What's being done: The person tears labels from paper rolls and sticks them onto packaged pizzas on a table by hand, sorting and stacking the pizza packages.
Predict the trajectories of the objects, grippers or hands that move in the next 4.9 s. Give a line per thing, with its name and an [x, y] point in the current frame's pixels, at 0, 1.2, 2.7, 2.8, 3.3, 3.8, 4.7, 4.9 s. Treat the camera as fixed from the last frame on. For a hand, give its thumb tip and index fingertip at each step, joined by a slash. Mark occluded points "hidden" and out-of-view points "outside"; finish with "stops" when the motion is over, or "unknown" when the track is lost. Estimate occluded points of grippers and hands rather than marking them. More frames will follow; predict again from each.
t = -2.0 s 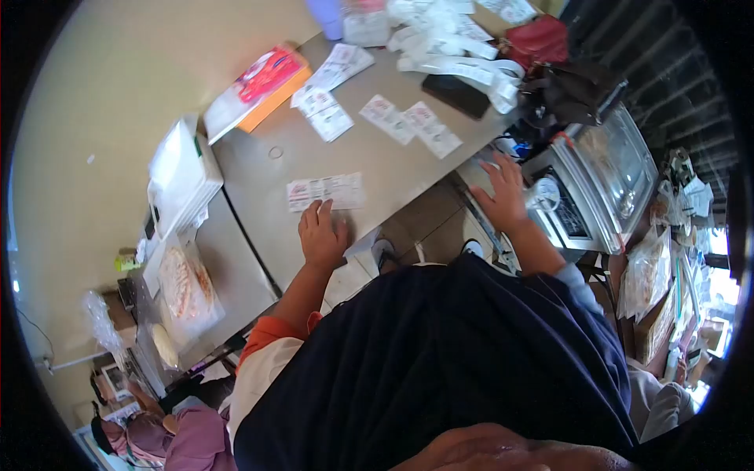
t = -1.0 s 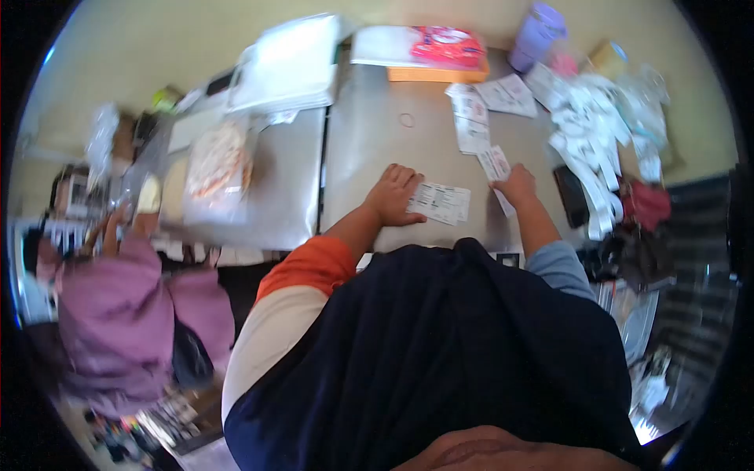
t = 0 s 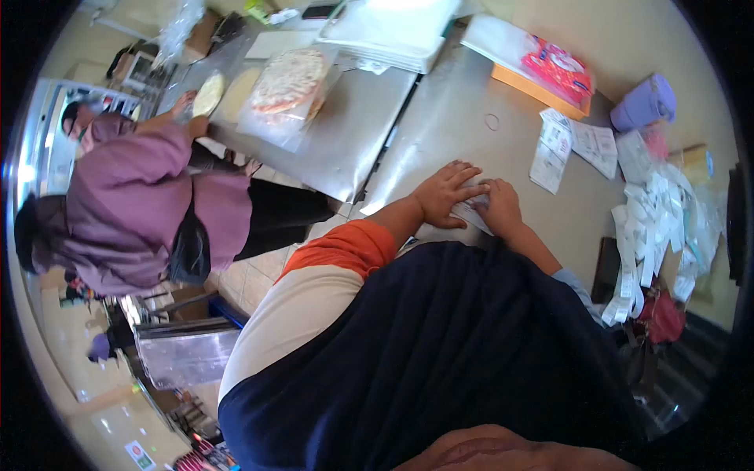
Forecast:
long white sticker strip: [626, 273] [622, 231] [583, 226] [584, 230] [589, 257] [606, 275] [577, 241] [577, 242]
left hand: [466, 224]/[486, 185] [473, 221]/[484, 192] [546, 226]/[553, 225] [546, 241]/[554, 240] [521, 248]/[522, 245] [514, 245]/[514, 236] [542, 247]/[547, 236] [543, 249]/[552, 227]
right hand: [474, 207]/[481, 185] [601, 239]/[598, 229] [585, 276]/[595, 267] [562, 259]/[555, 254] [666, 297]/[660, 268] [686, 340]/[697, 321] [580, 251]/[563, 240] [558, 245]/[550, 238]

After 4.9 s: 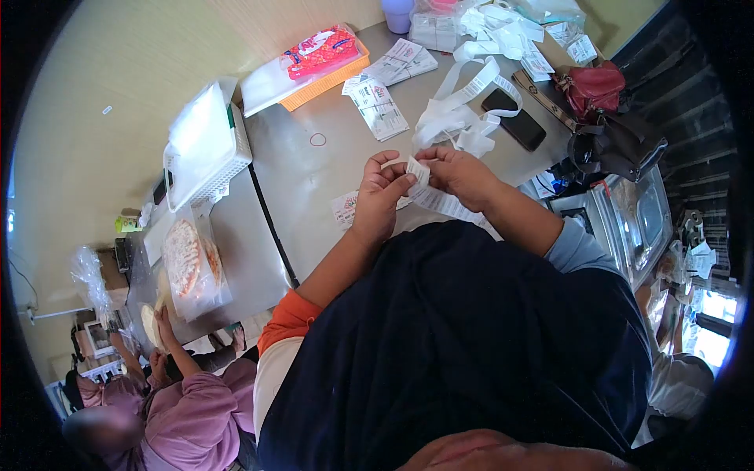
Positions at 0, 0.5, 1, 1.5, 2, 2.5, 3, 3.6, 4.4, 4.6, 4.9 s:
long white sticker strip: [441, 137] [440, 122] [417, 122] [447, 133] [449, 140] [445, 153] [469, 152] [471, 147] [452, 149] [446, 156] [442, 158]
printed pizza label: hidden hidden hidden hidden hidden hidden [379, 197] [380, 196] [370, 187] [279, 194] [213, 311]
left hand: [410, 177]/[401, 155] [404, 185]/[398, 156] [359, 150]/[340, 132] [405, 182]/[393, 158] [405, 185]/[400, 167] [396, 202]/[394, 195] [368, 205]/[365, 207] [370, 210]/[351, 205] [347, 193]/[346, 189] [274, 220]/[277, 214] [226, 317]/[229, 317]
right hand: [421, 159]/[416, 162] [429, 129]/[415, 138] [428, 187]/[429, 172] [424, 137]/[424, 157] [413, 169]/[409, 180] [411, 169]/[409, 187] [401, 206]/[409, 205] [400, 204]/[407, 202] [396, 208]/[405, 204] stops

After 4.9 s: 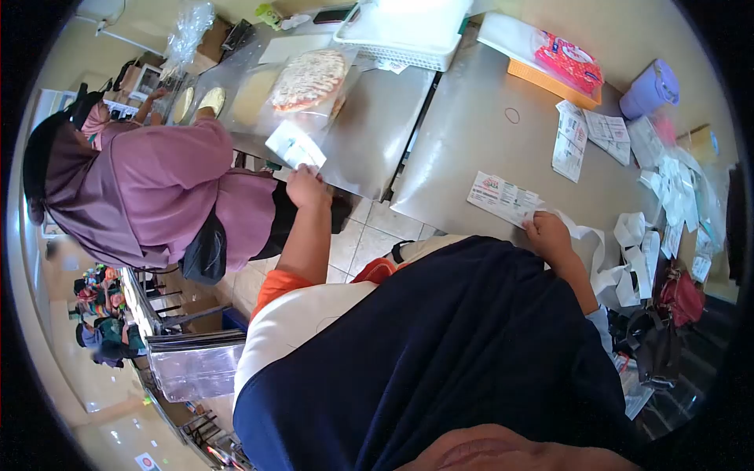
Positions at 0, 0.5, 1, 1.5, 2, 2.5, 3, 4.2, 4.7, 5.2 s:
long white sticker strip: [587, 233] [586, 232] [590, 235] [592, 235] [598, 235] [596, 225] [593, 235] [600, 229] [601, 228] [601, 237]
printed pizza label: [296, 147] [275, 121] [286, 101] [299, 84] [381, 89] [475, 107] stops
pizza in clear bag: [309, 80] [309, 80] [309, 80] [313, 77] [358, 114] [456, 124] stops
left hand: [301, 163]/[305, 164] [276, 136]/[281, 139] [272, 109]/[272, 112] [278, 94]/[284, 93] [324, 47]/[330, 48] [479, 172]/[476, 159] [538, 236]/[547, 226] [504, 205]/[498, 200] [507, 205]/[495, 185] [498, 192]/[498, 176]
right hand: [527, 224]/[533, 228] [527, 224]/[534, 228] [528, 224]/[533, 230] [527, 223]/[533, 230] [538, 219]/[541, 228] [558, 214]/[548, 226] [555, 213]/[546, 228] [532, 230]/[532, 232] stops

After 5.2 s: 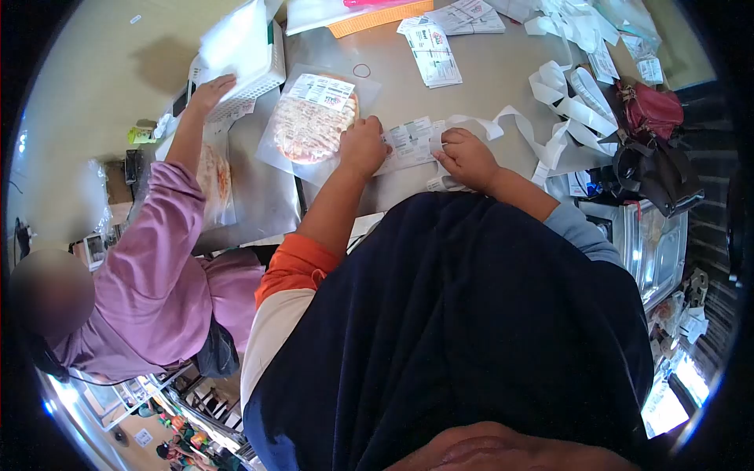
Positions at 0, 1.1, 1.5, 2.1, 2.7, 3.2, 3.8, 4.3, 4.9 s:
long white sticker strip: [511, 114] [500, 134] [505, 133] [509, 132] [515, 131] [517, 128] [516, 127] [503, 114] [495, 122]
printed pizza label: [405, 141] [218, 228] [198, 192] [193, 178] [240, 140] [297, 103] stops
pizza in clear bag: [212, 183] [212, 183] [212, 183] [199, 174] [257, 133] [299, 123] stops
left hand: [387, 147]/[377, 134] [224, 239]/[229, 238] [192, 205]/[196, 204] [179, 194]/[183, 194] [182, 154]/[189, 150] [291, 167]/[288, 153] [311, 150]/[310, 129] [347, 184]/[342, 176] [422, 171]/[419, 163]
right hand: [438, 157]/[443, 154] [425, 160]/[437, 159] [428, 159]/[440, 157] [428, 161]/[441, 159] [431, 161]/[439, 158] [434, 162]/[440, 160] [432, 163]/[439, 159] [442, 127]/[441, 143] [436, 131]/[432, 151]

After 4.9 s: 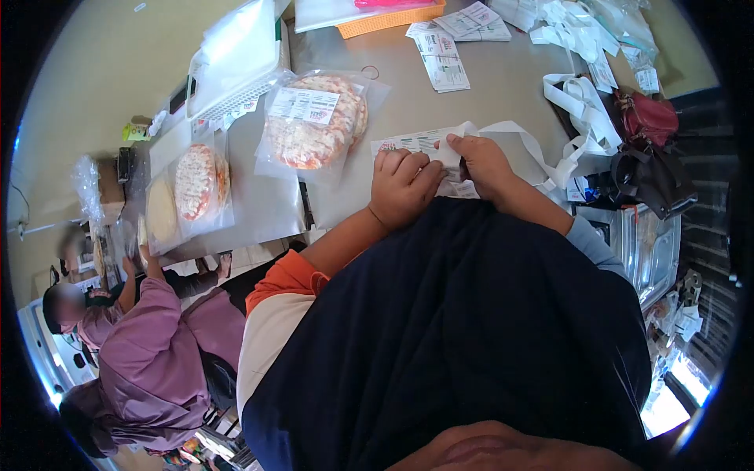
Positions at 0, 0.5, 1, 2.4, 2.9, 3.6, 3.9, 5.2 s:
long white sticker strip: [511, 128] [519, 127] [519, 128] [497, 116] [498, 116] [467, 123] [466, 124] [487, 128]
printed pizza label: hidden [425, 149] [424, 149] [419, 149] [420, 149] [218, 258] [206, 235] hidden
pizza in clear bag: [197, 181] [197, 181] [197, 181] [197, 181] [197, 181] [197, 181] [197, 181] [220, 222]
left hand: [440, 175]/[439, 167] [411, 160]/[405, 159] [416, 162]/[395, 153] [398, 159]/[389, 139] [392, 153]/[388, 145] [229, 268]/[233, 268] [217, 247]/[222, 246] [168, 214]/[178, 210]
right hand: [452, 136]/[447, 156] [444, 164]/[454, 168] [444, 164]/[452, 168] [442, 165]/[448, 164] [443, 169]/[450, 165] [425, 175]/[433, 172] [423, 174]/[433, 170] [430, 174]/[433, 168]

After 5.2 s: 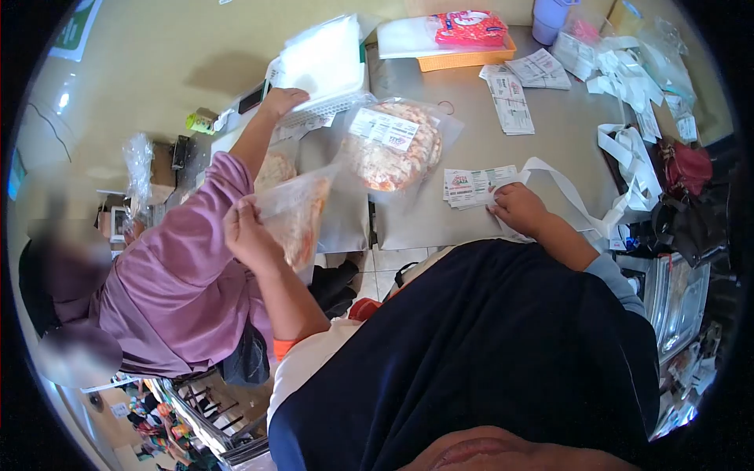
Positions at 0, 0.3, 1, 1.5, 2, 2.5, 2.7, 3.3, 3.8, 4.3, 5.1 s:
long white sticker strip: [549, 172] [553, 174] [560, 161] [584, 171] [583, 193] [580, 192] [579, 194] [543, 219] [537, 229] [520, 225] [502, 222]
printed pizza label: hidden hidden hidden hidden [493, 174] [493, 174] [493, 174] [495, 179] [499, 178] [496, 181] [467, 154]
pizza in clear bag: [295, 221] [360, 155] [373, 144] stops
left hand: [242, 202]/[253, 200] [273, 147]/[282, 142] [490, 192]/[482, 172] [516, 202]/[510, 180] [516, 197]/[513, 188] [513, 198]/[508, 189] [510, 199]/[506, 191] [490, 191]/[484, 189] [498, 193]/[475, 182] [481, 202]/[483, 169] [447, 162]/[448, 168]
right hand: [495, 209]/[497, 205] [493, 208]/[496, 205] [522, 162]/[515, 177] [536, 161]/[521, 176] [523, 179]/[524, 193] [521, 179]/[521, 197] [520, 181]/[521, 199] [517, 194]/[525, 202] [518, 194]/[525, 202] [514, 207]/[519, 208] [498, 209]/[503, 207]

